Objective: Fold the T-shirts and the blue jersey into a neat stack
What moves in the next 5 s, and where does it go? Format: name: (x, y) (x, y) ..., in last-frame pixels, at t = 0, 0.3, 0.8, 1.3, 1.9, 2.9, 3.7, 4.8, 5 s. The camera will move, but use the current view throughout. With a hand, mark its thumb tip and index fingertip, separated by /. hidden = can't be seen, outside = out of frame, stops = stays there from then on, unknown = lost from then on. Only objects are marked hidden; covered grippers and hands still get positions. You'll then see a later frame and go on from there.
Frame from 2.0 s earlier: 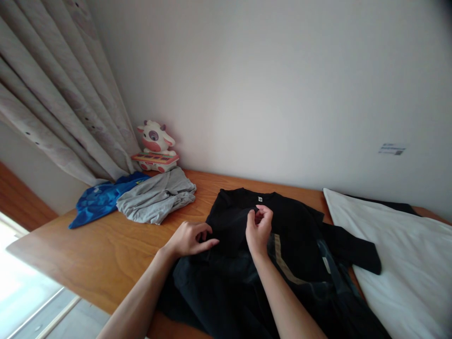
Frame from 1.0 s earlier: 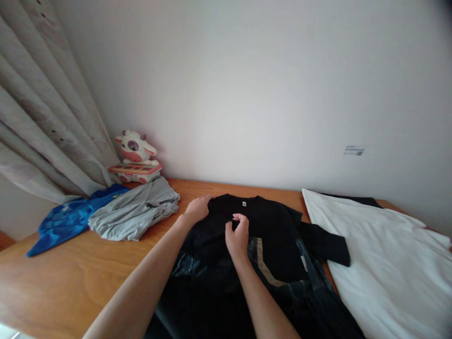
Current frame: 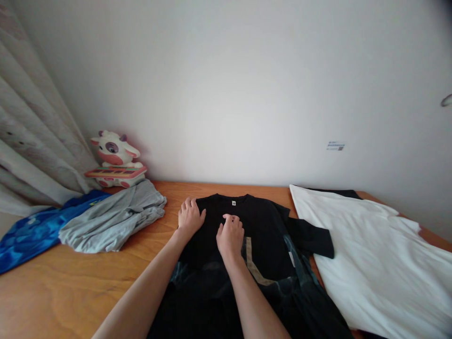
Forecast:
left hand: (203, 209)/(195, 200) (208, 210)/(201, 202) (208, 209)/(203, 201) (204, 206)/(200, 199) (210, 218)/(209, 214) (227, 230)/(226, 219) (320, 322)/(326, 290) (256, 225)/(249, 222) (249, 223)/(242, 216)
right hand: (227, 226)/(223, 217) (228, 226)/(222, 216) (204, 235)/(211, 222) (198, 232)/(208, 220) (230, 216)/(226, 213) (321, 230)/(327, 235) (339, 226)/(338, 226) (307, 264)/(292, 249) (306, 264)/(293, 252)

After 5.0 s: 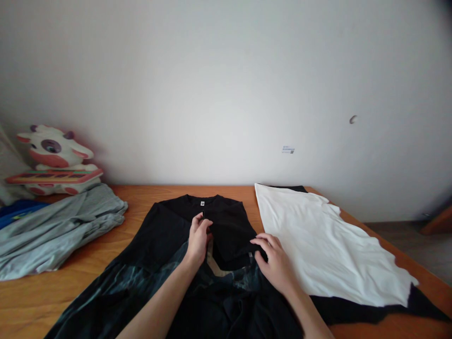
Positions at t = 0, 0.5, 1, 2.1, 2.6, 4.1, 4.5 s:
left hand: (212, 221)/(207, 215) (209, 231)/(212, 223) (242, 266)/(245, 260) (208, 224)/(208, 225) (210, 225)/(213, 223) (202, 226)/(198, 215) (205, 227)/(200, 217)
right hand: (260, 251)/(251, 243) (263, 254)/(255, 251) (258, 230)/(257, 230) (234, 212)/(240, 204) (235, 212)/(236, 209) (220, 255)/(224, 232) (219, 256)/(222, 233)

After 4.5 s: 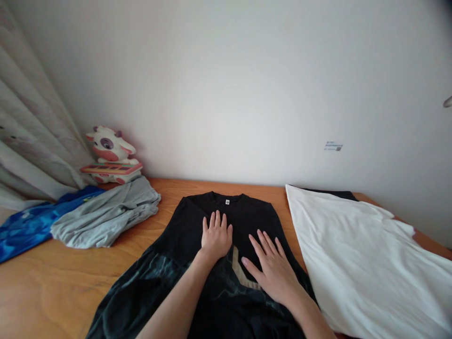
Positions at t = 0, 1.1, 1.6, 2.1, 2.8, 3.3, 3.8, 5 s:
black T-shirt with graphic print: (222, 269) (214, 283) (217, 290) (216, 291) (217, 256) (216, 281) (210, 309) (214, 303)
left hand: (230, 226)/(225, 215) outside/(156, 282) outside/(127, 328) (88, 278)/(97, 269) (120, 262)/(125, 259) (91, 311)/(102, 288) (124, 279)/(131, 272) (152, 236)/(145, 237)

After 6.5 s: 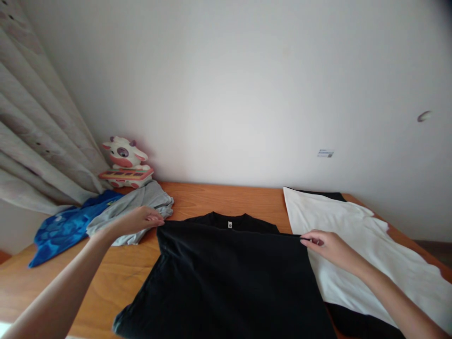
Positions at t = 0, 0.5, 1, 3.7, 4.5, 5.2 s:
black T-shirt with graphic print: (228, 279) (228, 267) (227, 267) (223, 292) stops
left hand: (164, 221)/(160, 225) (178, 210)/(175, 204) (148, 293)/(138, 301) unknown
right hand: (300, 239)/(298, 241) (285, 218)/(288, 215) unknown

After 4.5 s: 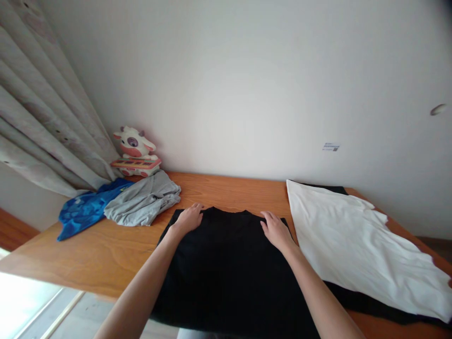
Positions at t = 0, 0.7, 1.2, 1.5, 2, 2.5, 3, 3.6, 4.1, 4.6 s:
left hand: (202, 214)/(206, 210) (218, 212)/(217, 209) (212, 222)/(211, 207) (209, 219)/(205, 207) (194, 205)/(196, 203) (181, 199)/(182, 202) (181, 197)/(185, 201) (227, 258)/(234, 243) (233, 303)/(239, 266) (183, 299)/(189, 263)
right hand: (263, 222)/(258, 215) (250, 219)/(251, 214) (254, 226)/(261, 215) (267, 224)/(274, 215) unknown

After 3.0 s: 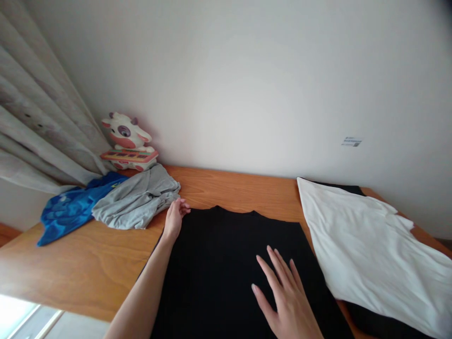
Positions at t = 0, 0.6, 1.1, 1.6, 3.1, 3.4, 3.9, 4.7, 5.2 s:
black T-shirt with graphic print: (232, 273) (232, 273) (232, 273) (232, 273) (232, 273) (232, 273) (234, 266) (235, 252) (234, 252)
left hand: (180, 198)/(185, 202) (238, 278)/(245, 259) (245, 333)/(252, 287) (184, 323)/(192, 279) (206, 222)/(208, 210) (208, 213)/(207, 207) (212, 207)/(212, 207) (215, 197)/(215, 197) (197, 267)/(203, 243)
right hand: (257, 287)/(258, 258) (260, 298)/(263, 272) (261, 300)/(264, 273) (272, 327)/(271, 289) (265, 235)/(269, 221) (265, 225)/(268, 216) (263, 214)/(263, 215) (261, 203)/(261, 203) (262, 203)/(265, 206)

